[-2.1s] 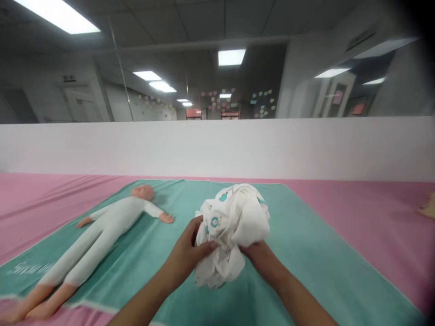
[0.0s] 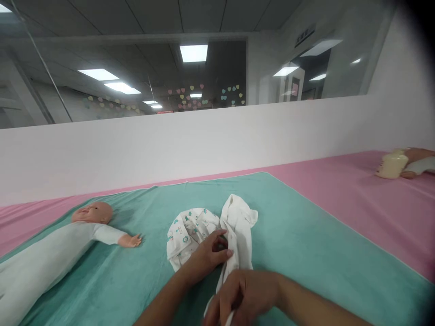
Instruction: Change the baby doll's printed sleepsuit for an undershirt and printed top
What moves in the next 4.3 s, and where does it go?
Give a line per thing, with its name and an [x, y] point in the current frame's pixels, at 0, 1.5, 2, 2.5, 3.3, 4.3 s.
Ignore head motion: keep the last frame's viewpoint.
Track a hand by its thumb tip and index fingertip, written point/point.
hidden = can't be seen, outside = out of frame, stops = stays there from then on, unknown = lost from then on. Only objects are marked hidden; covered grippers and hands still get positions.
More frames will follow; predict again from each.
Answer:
white printed baby top: [237, 237] hidden [242, 267] [214, 244] [218, 234] [219, 262]
white printed baby pants: [189, 234] [276, 204] [357, 266] stops
left hand: [229, 251]/[229, 236] [273, 181]/[271, 180] [241, 235]/[238, 220] [177, 232]/[182, 225] [153, 237]/[160, 224] [139, 234]/[154, 231]

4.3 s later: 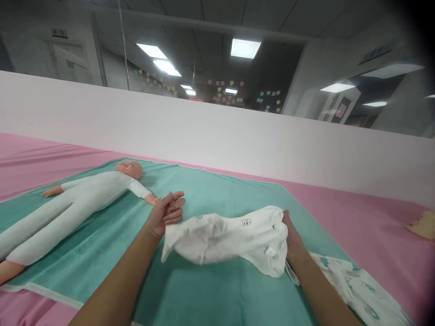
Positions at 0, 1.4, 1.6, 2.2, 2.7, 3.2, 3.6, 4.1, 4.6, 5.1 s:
white printed baby top: [228, 237] [233, 236] [231, 228] [228, 233] [240, 230] [231, 225] [225, 222] [219, 222] [213, 216] [214, 213]
left hand: [174, 193]/[184, 195] [216, 214]/[214, 220] [194, 198]/[193, 202] [189, 195]/[187, 200] [201, 211]/[201, 208] [183, 203]/[183, 202] [178, 199]/[177, 196] [183, 200]/[183, 202] [194, 203]/[198, 198] [213, 235]/[213, 233]
right hand: [283, 213]/[259, 219] [271, 216]/[263, 214] [262, 218]/[262, 211] [259, 221]/[252, 219] [296, 206]/[269, 202] [282, 208]/[279, 201] [274, 206]/[271, 202] [257, 202]/[255, 199] [238, 207]/[234, 200] [247, 229]/[234, 228]

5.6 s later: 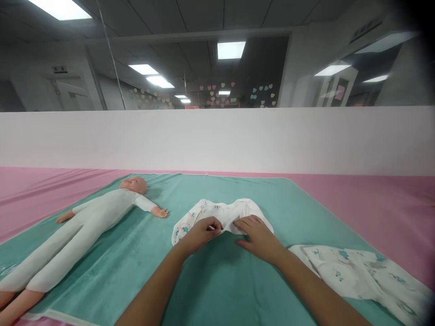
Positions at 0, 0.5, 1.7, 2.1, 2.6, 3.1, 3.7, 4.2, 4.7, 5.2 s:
white printed baby top: [226, 216] [228, 222] [227, 227] [228, 229] [230, 229] [225, 229] [225, 226] [231, 227] [221, 225] [225, 228]
left hand: [220, 231]/[220, 234] [222, 236]/[214, 245] [193, 216]/[192, 218] [188, 212]/[186, 218] [203, 236]/[206, 227] [181, 206]/[183, 207] [177, 201]/[178, 199] [209, 221]/[215, 217] [185, 205]/[190, 200] [218, 220]/[221, 211]
right hand: [241, 238]/[234, 227] [258, 234]/[255, 240] [269, 211]/[264, 210] [281, 206]/[276, 203] [248, 227]/[244, 221] [250, 226]/[245, 221] [250, 220]/[245, 219] [265, 207]/[265, 205] [237, 224]/[231, 220] [229, 231]/[226, 220]

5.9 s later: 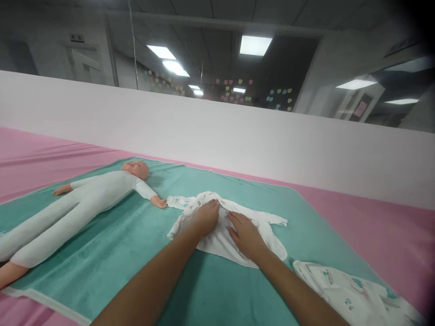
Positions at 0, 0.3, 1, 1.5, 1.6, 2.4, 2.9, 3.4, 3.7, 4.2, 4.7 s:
left hand: [214, 210]/[218, 203] [218, 212]/[219, 209] [215, 208]/[217, 200] [213, 205]/[214, 195] [211, 205]/[214, 195] [210, 202]/[213, 194] [204, 200]/[207, 200] [206, 203]/[214, 202] [208, 202]/[211, 203] [190, 246]/[198, 235] [188, 230]/[187, 237]
right hand: [229, 230]/[225, 217] [230, 207]/[227, 208] [229, 208]/[233, 200] [228, 209]/[235, 197] [227, 209]/[235, 197] [236, 206]/[238, 198] [237, 207]/[237, 201] [241, 207]/[241, 197] [239, 206]/[237, 204] [232, 257]/[227, 234] [239, 251]/[237, 255]

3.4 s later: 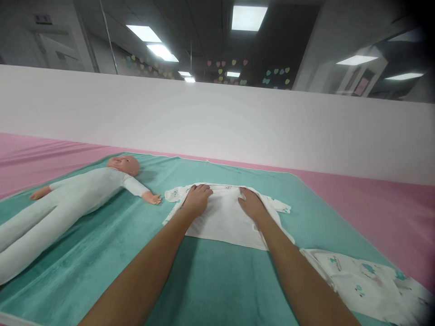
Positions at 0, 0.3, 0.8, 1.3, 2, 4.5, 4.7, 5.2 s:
white printed baby top: [224, 216] [224, 216] [224, 216] [226, 216] [222, 220] [204, 215] [203, 215] [199, 215]
baby doll with white cloth body: [84, 192] [84, 192] [84, 192] [84, 192] [84, 192] [246, 199] stops
left hand: [204, 196]/[212, 194] [206, 195]/[209, 196] [188, 244]/[196, 231] [185, 228]/[184, 234] [182, 232]/[174, 240] [202, 200]/[205, 195] [197, 195]/[197, 191] [191, 186]/[191, 190]
right hand: [242, 197]/[242, 187] [239, 197]/[237, 194] [234, 254]/[228, 229] [241, 245]/[240, 250] [268, 217]/[278, 231] [268, 198]/[251, 195] stops

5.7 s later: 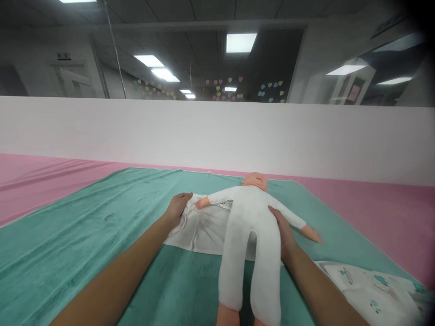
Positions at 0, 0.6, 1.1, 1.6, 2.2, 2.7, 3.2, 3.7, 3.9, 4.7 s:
white printed baby top: [200, 224] [197, 218] [177, 215] [176, 218] [193, 234] [205, 207] [191, 243] [170, 225] [179, 221] [188, 217]
baby doll with white cloth body: [246, 212] [242, 213] [225, 221] [225, 223] [225, 227] stops

